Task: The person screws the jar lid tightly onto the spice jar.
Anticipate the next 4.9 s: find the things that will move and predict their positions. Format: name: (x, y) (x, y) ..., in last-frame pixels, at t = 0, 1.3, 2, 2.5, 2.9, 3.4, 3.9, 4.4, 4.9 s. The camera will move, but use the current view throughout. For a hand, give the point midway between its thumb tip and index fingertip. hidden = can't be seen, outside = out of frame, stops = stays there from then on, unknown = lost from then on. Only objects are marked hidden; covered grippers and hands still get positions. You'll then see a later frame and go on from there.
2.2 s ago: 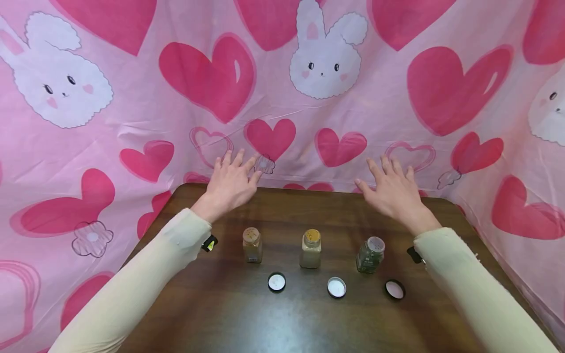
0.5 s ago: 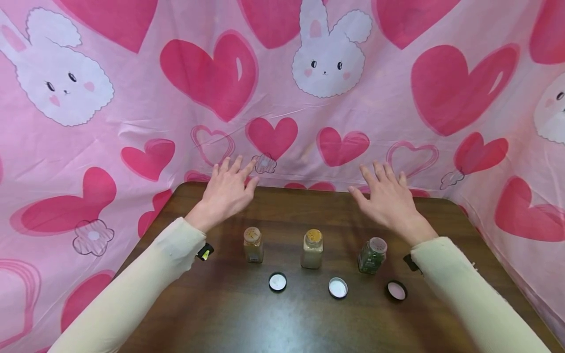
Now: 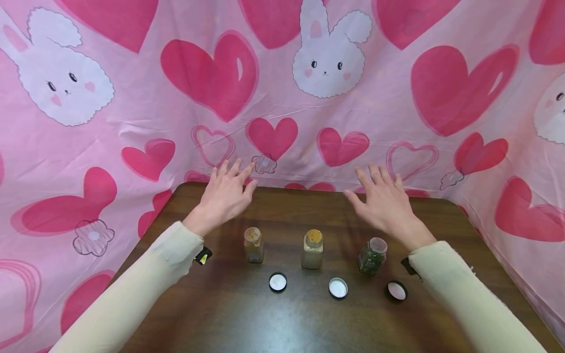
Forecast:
right hand: (352, 181) (342, 188) (336, 195) (335, 198) (330, 201) (325, 207) (322, 211) (319, 217) (317, 220)

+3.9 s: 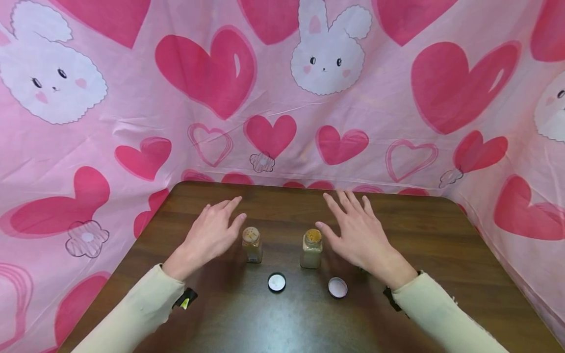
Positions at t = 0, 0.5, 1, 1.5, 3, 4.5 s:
left hand: (241, 207) (239, 214) (241, 223) (241, 232) (244, 248) (248, 251)
right hand: (322, 211) (318, 217) (316, 220) (313, 226) (302, 247) (285, 271)

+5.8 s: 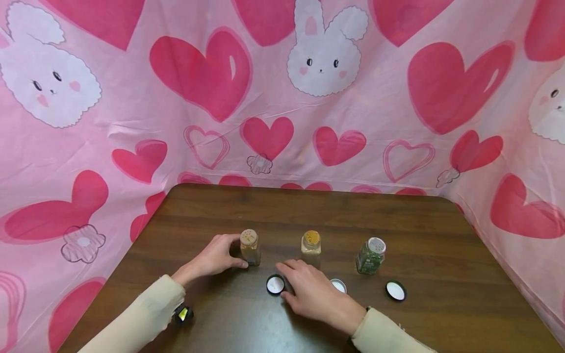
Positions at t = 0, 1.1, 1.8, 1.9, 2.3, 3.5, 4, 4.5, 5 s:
right hand: (278, 283) (272, 285) (268, 289) (268, 289) (267, 289) (274, 289) (275, 290) (276, 282) (276, 275)

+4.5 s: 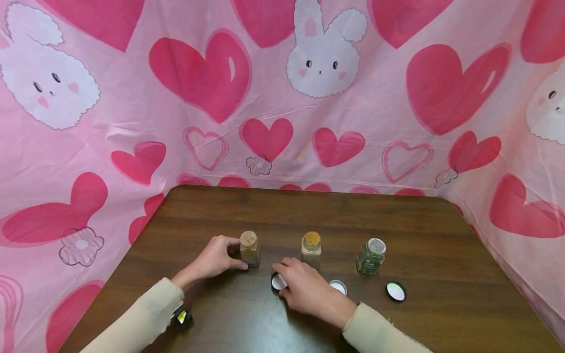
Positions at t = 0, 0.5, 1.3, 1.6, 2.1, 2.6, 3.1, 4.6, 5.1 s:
black jar lid with white liner: (279, 281) (279, 275) (277, 269) (275, 266) (272, 261) (269, 259) (270, 253) (267, 246) (266, 245)
right hand: (276, 283) (276, 276) (273, 270) (271, 266) (268, 261) (265, 259) (264, 253) (262, 246) (262, 244)

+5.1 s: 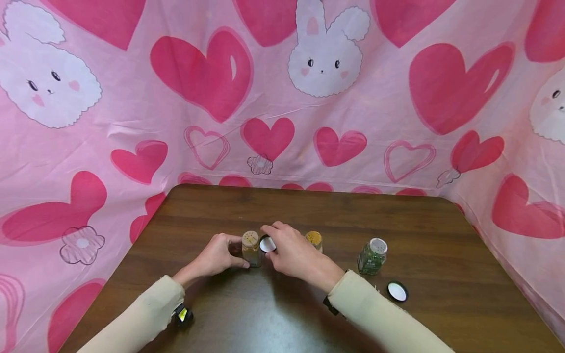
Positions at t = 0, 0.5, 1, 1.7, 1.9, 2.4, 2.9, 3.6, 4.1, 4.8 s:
black jar lid with white liner: (267, 244) (267, 245) (266, 245) (265, 243) (264, 241) (260, 238) (255, 237) (249, 237) stops
right hand: (263, 243) (262, 245) (261, 244) (257, 240) (255, 239) (251, 237) (246, 236) (244, 242) stops

